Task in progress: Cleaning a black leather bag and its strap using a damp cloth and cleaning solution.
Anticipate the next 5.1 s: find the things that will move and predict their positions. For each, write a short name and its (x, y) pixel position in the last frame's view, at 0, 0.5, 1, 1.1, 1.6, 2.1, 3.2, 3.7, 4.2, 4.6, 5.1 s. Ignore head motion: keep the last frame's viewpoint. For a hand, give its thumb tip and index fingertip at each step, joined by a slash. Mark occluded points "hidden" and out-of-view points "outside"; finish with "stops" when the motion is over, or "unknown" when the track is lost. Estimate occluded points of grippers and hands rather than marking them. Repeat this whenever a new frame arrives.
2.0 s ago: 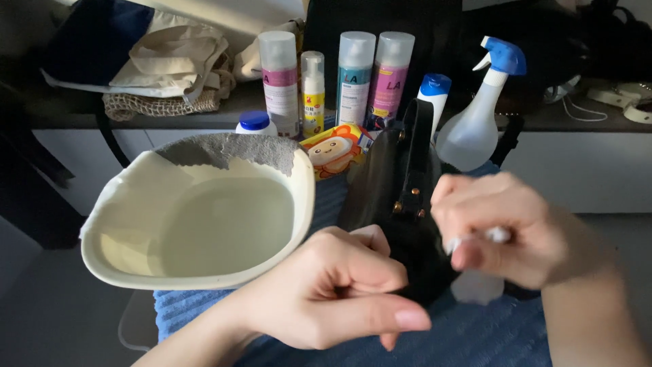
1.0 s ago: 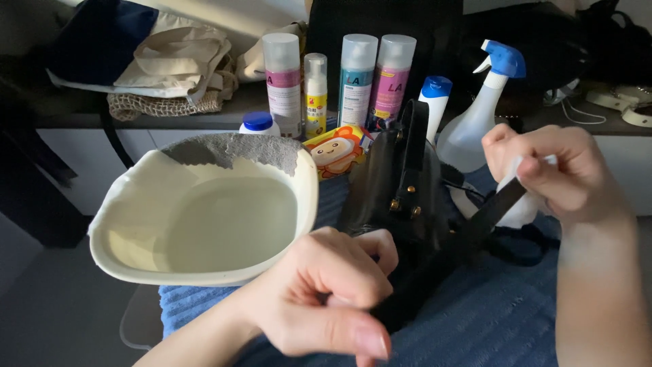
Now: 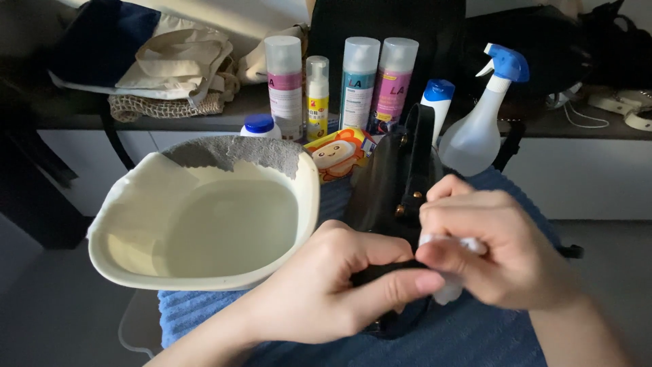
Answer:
white cleaning wipe: (448, 277) (468, 262) (477, 243) (477, 242) (457, 211) (438, 270) (431, 275) (438, 262) (422, 248) (465, 241) (473, 276)
black leather bag strap: (399, 270) (423, 272) (393, 251) (392, 251) (384, 166) (392, 248) (402, 251) (380, 234) (354, 209) (379, 200) (419, 279)
left hand: (432, 283)/(418, 304) (407, 305)/(380, 337) (310, 275)/(319, 331) (308, 276)/(321, 329) (357, 203)/(337, 140) (421, 256)/(379, 256) (364, 227)/(332, 270) (322, 203)/(289, 248) (272, 170)/(261, 221) (302, 166)/(277, 213) (378, 259)/(403, 277)
right hand: (424, 251)/(459, 266) (456, 235)/(477, 254) (476, 208)/(502, 236) (477, 205)/(503, 236) (459, 160)/(482, 208) (421, 233)/(443, 257) (452, 262)/(461, 277) (446, 251)/(460, 264) (435, 228)/(480, 240) (470, 207)/(495, 244) (454, 243)/(488, 254)

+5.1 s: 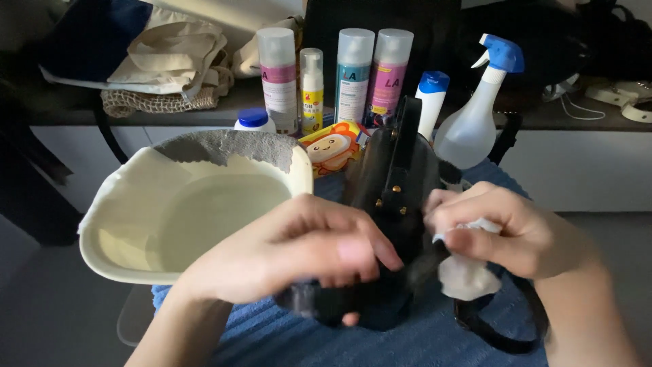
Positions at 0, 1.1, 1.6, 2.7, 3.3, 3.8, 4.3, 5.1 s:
white cleaning wipe: (468, 269) (512, 295) (638, 282) (518, 226) (415, 190) (401, 222) (447, 223) (424, 242)
black leather bag strap: (413, 273) (436, 197) (494, 212) (442, 245) (382, 246) (371, 232) (379, 233) (384, 231)
left hand: (370, 253)/(397, 270) (397, 211)/(403, 206) (393, 209)/(402, 202) (376, 282)/(384, 313) (356, 261)/(364, 280) (365, 238)/(357, 263) (376, 241)/(384, 251) (385, 240)/(371, 265)
right hand: (448, 236)/(483, 247) (449, 251)/(520, 258) (609, 250)/(595, 194) (506, 190)/(504, 214) (384, 209)/(395, 193) (396, 232)/(372, 182) (414, 217)/(397, 206) (411, 243)/(407, 242)

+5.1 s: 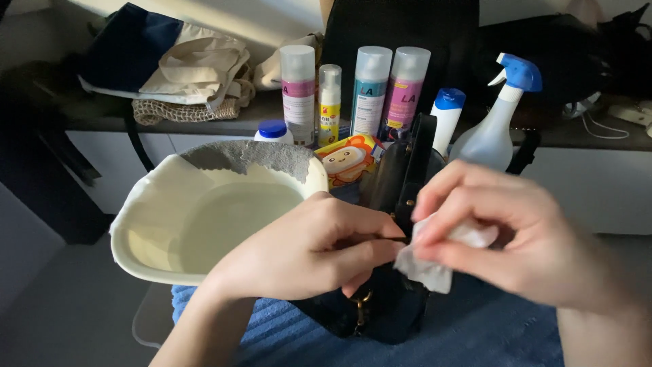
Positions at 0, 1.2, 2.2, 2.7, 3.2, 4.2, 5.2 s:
white cleaning wipe: (436, 253) (447, 196) (443, 196) (449, 209) (453, 211) (446, 218) (454, 249)
black leather bag strap: (397, 241) (406, 191) (395, 186) (411, 193) (405, 196) (402, 200) (395, 236)
left hand: (398, 248)/(384, 272) (414, 194)/(402, 178) (397, 188)/(403, 186) (408, 195)/(413, 185) (384, 174)/(392, 176) (382, 186)/(385, 168) (435, 229)/(406, 248)
right hand: (423, 253)/(420, 252) (411, 187)/(417, 190) (406, 212)/(419, 184) (428, 203)/(423, 178) (430, 210)/(438, 201) (439, 205)/(432, 199) (450, 245)/(440, 233)

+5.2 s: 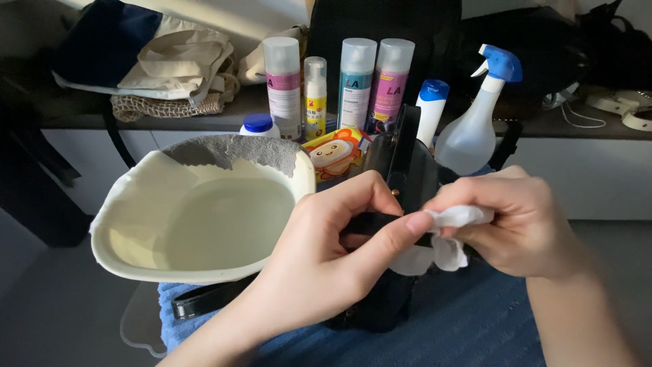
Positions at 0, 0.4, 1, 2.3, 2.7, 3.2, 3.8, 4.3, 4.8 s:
white cleaning wipe: (440, 234) (476, 193) (415, 228) (441, 200) (491, 159) (424, 164) (437, 167) (422, 197) (412, 196)
black leather bag strap: (382, 224) (367, 218) (364, 189) (387, 232) (386, 225) (375, 186) (355, 178) (368, 194) (382, 200)
left hand: (421, 215)/(393, 235) (421, 223)/(373, 229) (373, 171)/(351, 195) (424, 255)/(417, 221) (410, 244)/(407, 202) (404, 205)/(379, 173) (388, 180)/(366, 166) (400, 196)/(378, 189) (410, 212)/(386, 198)
right hand: (436, 231)/(427, 220) (476, 156)/(448, 190) (471, 215)/(389, 171) (459, 165)/(449, 178) (474, 144)/(498, 143) (449, 186)/(435, 174) (445, 197)/(440, 163) (409, 191)/(403, 171) (423, 187)/(413, 187)

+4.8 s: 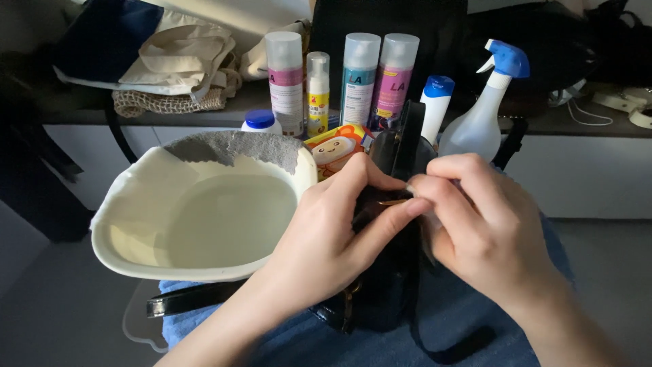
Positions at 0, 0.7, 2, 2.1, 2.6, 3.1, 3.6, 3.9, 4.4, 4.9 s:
white cleaning wipe: (418, 194) (446, 189) (469, 219) (446, 221) (436, 212) (417, 210) (419, 214) (428, 209) (425, 195) (443, 189)
black leather bag strap: (387, 198) (398, 181) (378, 196) (378, 194) (389, 196) (377, 187) (380, 186) (383, 175) (374, 168) (379, 165)
left hand: (416, 211)/(391, 196) (398, 196)/(383, 189) (398, 192)/(385, 201) (397, 192)/(384, 200) (399, 201)/(383, 202) (388, 180)/(370, 204) (380, 174)/(365, 198) (362, 161)/(354, 185) (345, 144)/(340, 179) (348, 149)/(346, 177)
right hand: (429, 185)/(419, 185) (430, 179)/(429, 176) (418, 213)/(445, 207) (437, 217)/(438, 199) (414, 201)/(432, 193) (400, 202)/(436, 225) (404, 205)/(410, 205) (415, 201)/(423, 200) (425, 192)/(416, 199) (434, 192)/(424, 180)

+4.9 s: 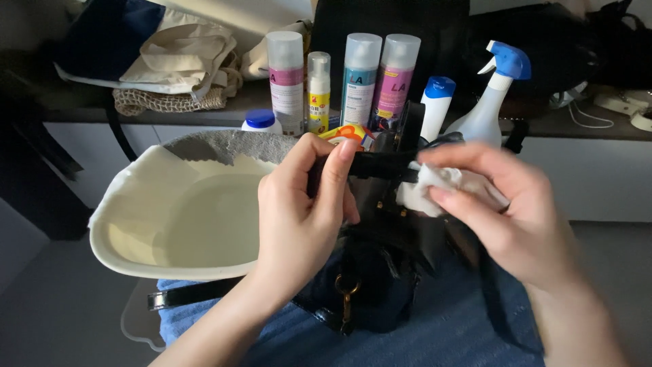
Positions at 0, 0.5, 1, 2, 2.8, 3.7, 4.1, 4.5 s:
white cleaning wipe: (443, 190) (455, 186) (446, 203) (445, 205) (488, 178) (480, 193) (465, 237) (450, 231)
black leather bag strap: (379, 165) (390, 167) (407, 189) (407, 193) (417, 172) (406, 156) (402, 209) (404, 215)
left hand: (349, 148)/(346, 176) (384, 168)/(363, 187) (393, 184)/(404, 180) (398, 200)/(377, 203) (386, 187)/(371, 187) (378, 185)/(360, 169) (446, 240)/(437, 205) (421, 219)/(405, 231)
right hand: (434, 193)/(425, 180) (430, 194)/(437, 177) (437, 203)/(423, 202) (427, 198)/(426, 195) (476, 167)/(473, 166) (469, 179)/(466, 199) (448, 225)/(450, 234) (440, 229)/(427, 225)

